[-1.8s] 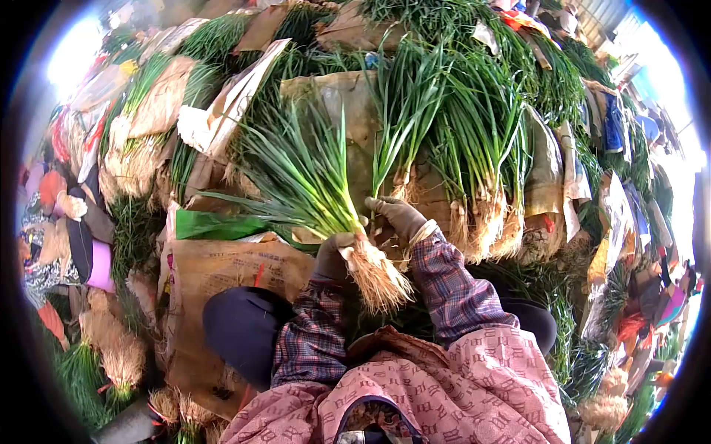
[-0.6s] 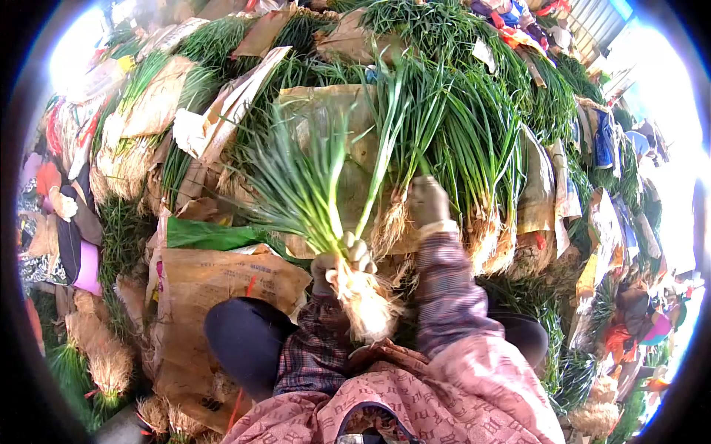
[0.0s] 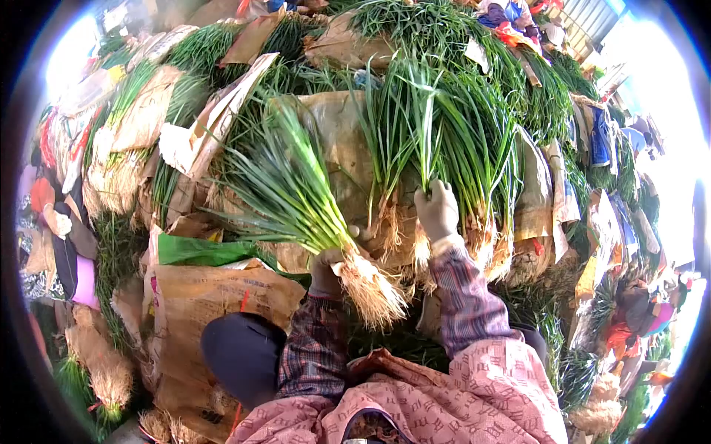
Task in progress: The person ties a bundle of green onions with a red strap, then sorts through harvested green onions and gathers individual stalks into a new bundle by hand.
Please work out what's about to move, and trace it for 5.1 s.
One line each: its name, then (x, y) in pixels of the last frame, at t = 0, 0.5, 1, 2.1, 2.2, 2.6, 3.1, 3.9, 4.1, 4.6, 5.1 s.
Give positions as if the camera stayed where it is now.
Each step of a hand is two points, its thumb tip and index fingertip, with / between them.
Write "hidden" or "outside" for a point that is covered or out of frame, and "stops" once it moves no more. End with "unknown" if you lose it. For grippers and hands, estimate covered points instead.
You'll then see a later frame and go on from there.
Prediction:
bunch of green onions: (319, 222) (321, 231) (324, 229) (327, 229) (333, 231) (331, 232) (329, 233) (323, 240) (326, 236) (325, 239) (317, 233)
leafy green onion stalk: (425, 166) (370, 203) (368, 198) (365, 200) (369, 199) (368, 200) (373, 201) (377, 208) (374, 206) (371, 215) hidden
left hand: (342, 252)/(356, 228) (337, 268)/(346, 266) (349, 253)/(357, 253) (332, 259)/(345, 266) (354, 261)/(365, 266) (352, 262)/(362, 264) (349, 262)/(361, 265) (340, 266)/(356, 271) (342, 259)/(356, 264) (346, 272)/(355, 274) (337, 276)/(350, 270)
right hand: (413, 192)/(420, 191) (388, 216)/(382, 202) (378, 198)/(392, 197) (393, 230)/(395, 240) (365, 197)/(376, 199) (367, 197)/(375, 197) (379, 201)/(385, 205) (476, 223)/(474, 241) (423, 315)/(424, 311) (379, 180)/(377, 188) (379, 189)/(404, 192)

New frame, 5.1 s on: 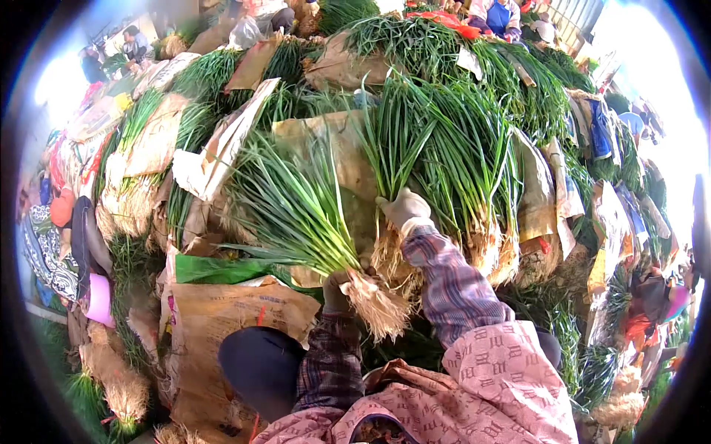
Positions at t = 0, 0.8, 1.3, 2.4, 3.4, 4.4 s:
long green onion stalk: (391, 183) (358, 192) hidden hidden hidden hidden
green onion stalk: hidden hidden (377, 195) (348, 205) (349, 199) hidden
left hand: (346, 283)/(358, 277) (324, 276)/(343, 252) (365, 269)/(376, 269) (320, 271)/(342, 254) (340, 283)/(347, 288) (331, 271)/(339, 277)
right hand: (382, 199)/(406, 200) (379, 211)/(378, 189) (374, 230)/(363, 223) (396, 225)/(396, 223) (345, 207)/(342, 209) (380, 249)/(398, 256)

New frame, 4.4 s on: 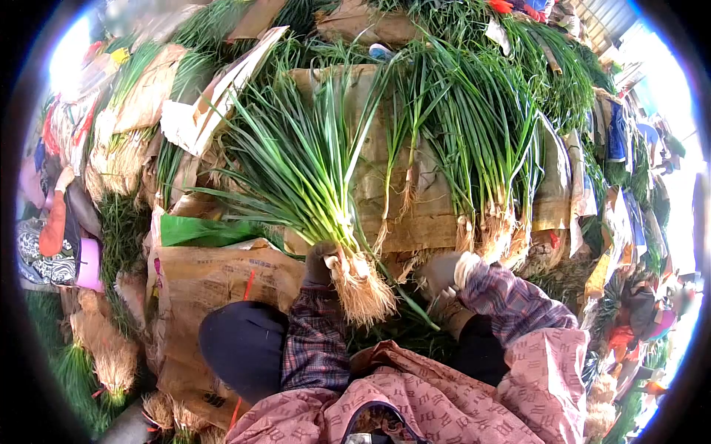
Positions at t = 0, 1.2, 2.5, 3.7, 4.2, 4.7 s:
bunch of green onions: (322, 213) (328, 207) (329, 209) (328, 216) (351, 220) (342, 214)
thin green onion stalk: (389, 178) (381, 131) hidden hidden hidden hidden
thin green onion stalk: (413, 144) (413, 144) (370, 211) (373, 184) (398, 189) (390, 161)
handful of loose green onions: hidden hidden hidden hidden (472, 184) (450, 164)
left hand: (330, 244)/(339, 250) (345, 250)/(348, 253) (343, 243)/(355, 241) (333, 252)/(350, 245) (354, 241)/(380, 231) (354, 242)/(371, 251)
right hand: (389, 226)/(406, 235) (376, 173)/(376, 170) (373, 212)/(376, 198) (374, 213)/(359, 202) (446, 252)/(441, 253) (453, 177)/(456, 168)

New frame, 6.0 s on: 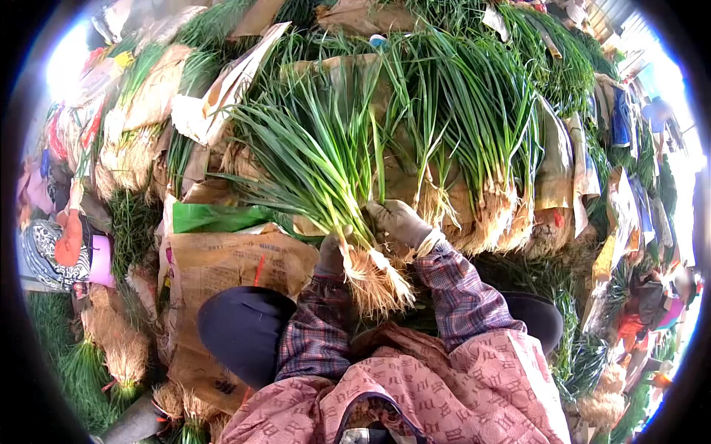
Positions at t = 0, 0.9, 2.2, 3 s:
bunch of green onions: (336, 206) (341, 202) (338, 194) (316, 195)
left hand: (344, 229)/(356, 224) (340, 230)/(359, 233) (343, 222)/(364, 214) (321, 226)/(330, 212)
right hand: (371, 204)/(370, 211) (391, 184)/(383, 195) (379, 171)/(387, 181) (398, 184)/(408, 181)

